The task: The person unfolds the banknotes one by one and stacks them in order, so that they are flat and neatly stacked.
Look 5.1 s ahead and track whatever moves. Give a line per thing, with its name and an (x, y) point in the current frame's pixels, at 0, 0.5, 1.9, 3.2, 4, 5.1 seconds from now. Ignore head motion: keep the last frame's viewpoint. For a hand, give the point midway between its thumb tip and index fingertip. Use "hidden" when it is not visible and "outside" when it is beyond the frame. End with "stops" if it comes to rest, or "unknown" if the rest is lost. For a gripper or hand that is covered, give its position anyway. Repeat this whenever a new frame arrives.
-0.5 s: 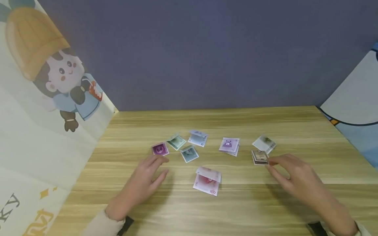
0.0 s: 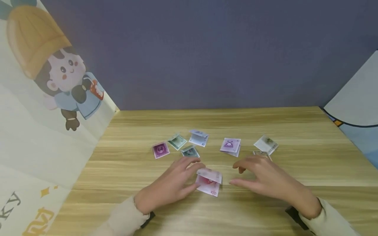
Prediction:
pink 100 banknote: (209, 182) (211, 182) (219, 172) (220, 180) (220, 181) (218, 183)
left hand: (204, 178) (209, 178) (200, 169) (202, 178) (209, 175) (209, 183)
right hand: (235, 177) (224, 176) (230, 168) (235, 174) (229, 174) (224, 184)

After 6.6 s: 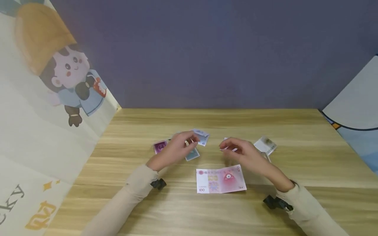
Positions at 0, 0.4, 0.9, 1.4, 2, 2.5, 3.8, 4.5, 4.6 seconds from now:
blue 10 banknote: (202, 137) (202, 137) (205, 141) (207, 139) (227, 164) (234, 154) (226, 167) (222, 179) (222, 179)
left hand: (200, 144) (206, 136) (208, 138) (211, 140) (232, 159) (229, 159) (221, 163) (216, 175) (217, 175)
right hand: (224, 151) (233, 143) (234, 147) (234, 149) (228, 154) (240, 151) (239, 163) (231, 175) (231, 175)

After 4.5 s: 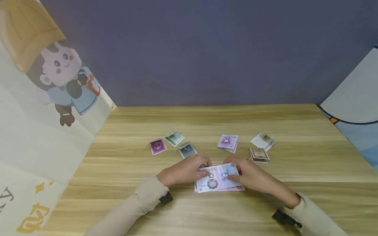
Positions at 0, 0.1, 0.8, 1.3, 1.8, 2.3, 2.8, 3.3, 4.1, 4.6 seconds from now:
purple 5 banknote: (228, 142) (228, 142) (228, 142) (228, 142) (228, 142) (228, 142) (228, 142) (228, 142) (226, 145) (219, 148)
left hand: (213, 173) (213, 173) (212, 173) (211, 176) (210, 184) (208, 185) (213, 177) (209, 164) (211, 143) (211, 137)
right hand: (228, 173) (228, 173) (227, 176) (225, 180) (231, 184) (234, 184) (234, 168) (236, 148) (235, 137) (226, 140)

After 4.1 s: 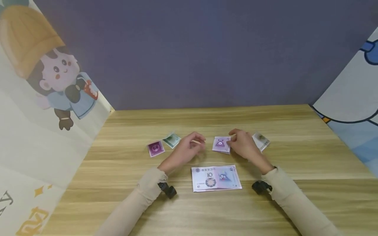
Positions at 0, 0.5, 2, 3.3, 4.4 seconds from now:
purple 5 banknote: (221, 145) (215, 147) (212, 158) (216, 173) (217, 177)
left hand: (207, 144) (207, 137) (202, 152) (204, 170) (202, 174)
right hand: (231, 138) (222, 141) (231, 155) (231, 168) (230, 171)

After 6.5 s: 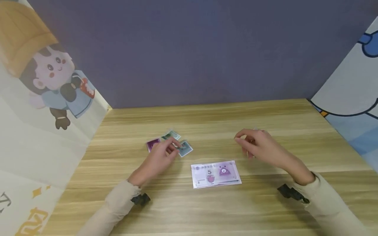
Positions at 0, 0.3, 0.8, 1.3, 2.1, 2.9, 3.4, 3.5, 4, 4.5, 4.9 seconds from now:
pale green 1 banknote: (257, 137) (257, 137) (257, 137) (257, 137) (250, 126) (233, 131) (223, 138) (220, 140) (213, 152) (212, 167) (213, 169)
left hand: (180, 150) (170, 140) (168, 133) (179, 124) (223, 125) (230, 136) (220, 143) (216, 145) (206, 157) (201, 169) (200, 171)
right hand: (237, 142) (239, 125) (249, 109) (259, 122) (264, 119) (244, 124) (234, 132) (231, 134) (229, 150) (233, 167) (234, 170)

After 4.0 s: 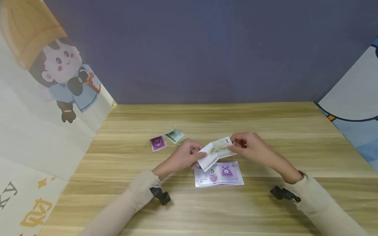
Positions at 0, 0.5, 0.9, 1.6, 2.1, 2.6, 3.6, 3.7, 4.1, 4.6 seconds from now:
pale green 1 banknote: (216, 152) (214, 167) (216, 169) (216, 172) stops
left hand: (209, 156) (204, 168) (203, 171) (204, 172) (204, 172) (204, 172) (203, 162) (202, 161) (192, 149) (179, 134)
right hand: (232, 150) (236, 168) (237, 171) (237, 176) (238, 176) (232, 176) (230, 170) (230, 169) (228, 160) (222, 145)

